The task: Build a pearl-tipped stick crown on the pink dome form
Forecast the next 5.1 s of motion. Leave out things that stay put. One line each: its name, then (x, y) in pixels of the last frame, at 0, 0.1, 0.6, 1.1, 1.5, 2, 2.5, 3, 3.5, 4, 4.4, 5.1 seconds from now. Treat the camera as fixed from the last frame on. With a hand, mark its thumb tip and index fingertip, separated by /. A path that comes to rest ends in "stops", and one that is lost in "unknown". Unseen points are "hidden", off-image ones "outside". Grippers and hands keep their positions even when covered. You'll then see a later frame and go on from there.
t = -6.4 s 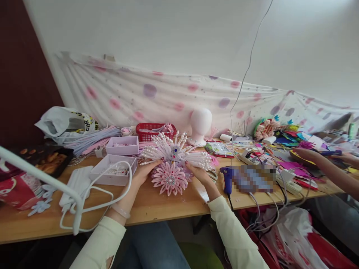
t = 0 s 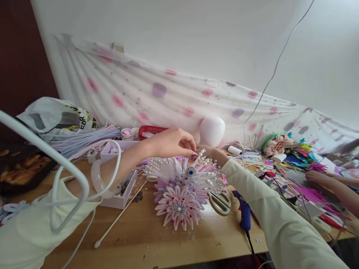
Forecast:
left hand: (192, 154)/(195, 154) (188, 148)/(191, 147) (176, 158)/(176, 145) (172, 160)/(172, 147) (169, 166)/(175, 147) (172, 161)/(175, 147) (170, 163)/(176, 151) (177, 165)/(179, 163) (170, 159)/(172, 160) (177, 160)/(179, 160) (172, 162)/(173, 163) (165, 165)/(165, 165)

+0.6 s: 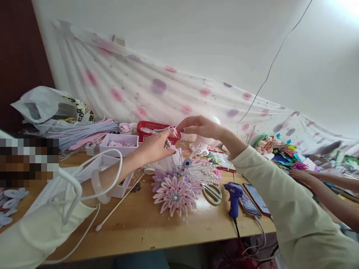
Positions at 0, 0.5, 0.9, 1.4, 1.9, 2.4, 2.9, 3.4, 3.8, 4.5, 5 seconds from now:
left hand: (174, 150)/(174, 139) (171, 152)/(171, 141) (168, 157)/(173, 140) (170, 152)/(174, 141) (169, 154)/(174, 144) (175, 157)/(177, 156) (168, 151)/(170, 152) (175, 153)/(177, 153) (170, 154)/(171, 155) (164, 156)/(164, 157) (169, 157)/(171, 156)
right hand: (182, 133)/(178, 131) (172, 149)/(163, 146) (177, 148)/(170, 146) (179, 155)/(177, 155) unknown

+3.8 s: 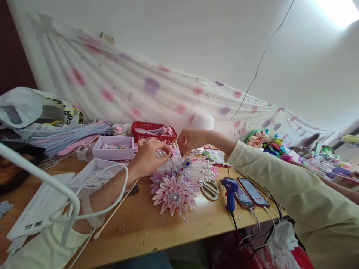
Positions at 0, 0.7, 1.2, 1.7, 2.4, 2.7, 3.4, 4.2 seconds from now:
pink flower headpiece with pearl-tipped sticks: (179, 179) (178, 177) (178, 178) (178, 177) (178, 177) (178, 172) (177, 170) (176, 170)
left hand: (167, 154)/(169, 155) (161, 157)/(161, 157) (166, 157)/(169, 156) (174, 147)/(178, 152) (172, 147)/(176, 148) (166, 149)/(170, 149) (159, 151)/(162, 151) (157, 153)/(159, 154)
right hand: (184, 153)/(184, 154) (175, 147)/(172, 150) (176, 146)/(175, 147) (178, 142)/(176, 144) (177, 154)/(178, 153) (179, 153)/(177, 155) (170, 152)/(167, 154) (170, 153)/(168, 157)

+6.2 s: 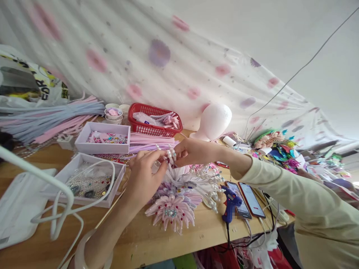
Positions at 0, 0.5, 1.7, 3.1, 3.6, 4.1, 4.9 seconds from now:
pink flower headpiece with pearl-tipped sticks: (178, 191) (177, 191) (168, 181) (173, 181) (177, 188) (178, 189) (178, 195)
left hand: (162, 161)/(168, 158) (154, 166)/(159, 152) (157, 171)/(162, 174) (161, 170)/(169, 172) (181, 166)/(186, 157) (186, 166)/(187, 166) (183, 166)/(178, 166)
right hand: (175, 166)/(176, 167) (181, 162)/(179, 162) (172, 160)/(172, 162) (188, 150)/(184, 144) (192, 158)/(191, 160) (194, 156)/(192, 158) (188, 167)/(182, 161)

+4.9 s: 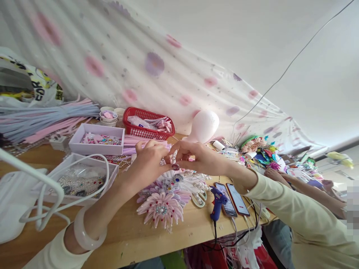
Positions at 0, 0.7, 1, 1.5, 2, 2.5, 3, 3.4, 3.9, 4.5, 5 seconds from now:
pink flower headpiece with pearl-tipped sticks: (168, 190) (167, 184) (164, 177) (165, 183) (167, 189) (167, 189) (165, 189) (167, 187) (168, 187) (167, 180) (167, 182)
left hand: (174, 164)/(169, 165) (148, 162)/(153, 164) (144, 172)/(150, 169) (158, 154)/(168, 148) (163, 158)/(164, 158) (150, 156)/(154, 154) (155, 153)/(156, 150) (164, 154)/(165, 140) (160, 156)/(166, 155) (159, 156)/(165, 155) (155, 155)/(162, 155)
right hand: (177, 164)/(172, 159) (169, 144)/(166, 144) (167, 145)/(164, 146) (169, 135)/(168, 138) (164, 169)/(167, 163) (163, 168)/(165, 164) (160, 166)/(164, 166) (173, 163)/(171, 166) (169, 155)/(166, 157) (164, 155)/(162, 158) (166, 157)/(163, 156)

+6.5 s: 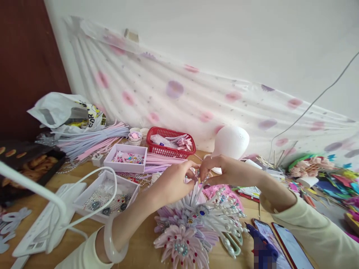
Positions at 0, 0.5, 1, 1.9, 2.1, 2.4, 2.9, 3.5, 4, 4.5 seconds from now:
pink flower headpiece with pearl-tipped sticks: (191, 223) (190, 223) (190, 223) (189, 224) (189, 223) (190, 222) (193, 231) stops
left hand: (194, 182)/(203, 168) (188, 182)/(193, 166) (180, 179)/(185, 166) (163, 182)/(168, 179) (165, 177)/(169, 179) (164, 183)/(166, 178) (162, 195)/(164, 184) (218, 236)/(236, 198) (215, 227)/(226, 188) (206, 204)/(213, 204)
right hand: (202, 185)/(200, 183) (198, 184)/(196, 184) (190, 177)/(191, 176) (193, 176)/(188, 176) (194, 174)/(189, 175) (206, 167)/(202, 168) (252, 221)/(240, 213) (234, 225)/(226, 204) (245, 223)/(231, 205) (222, 194)/(211, 191)

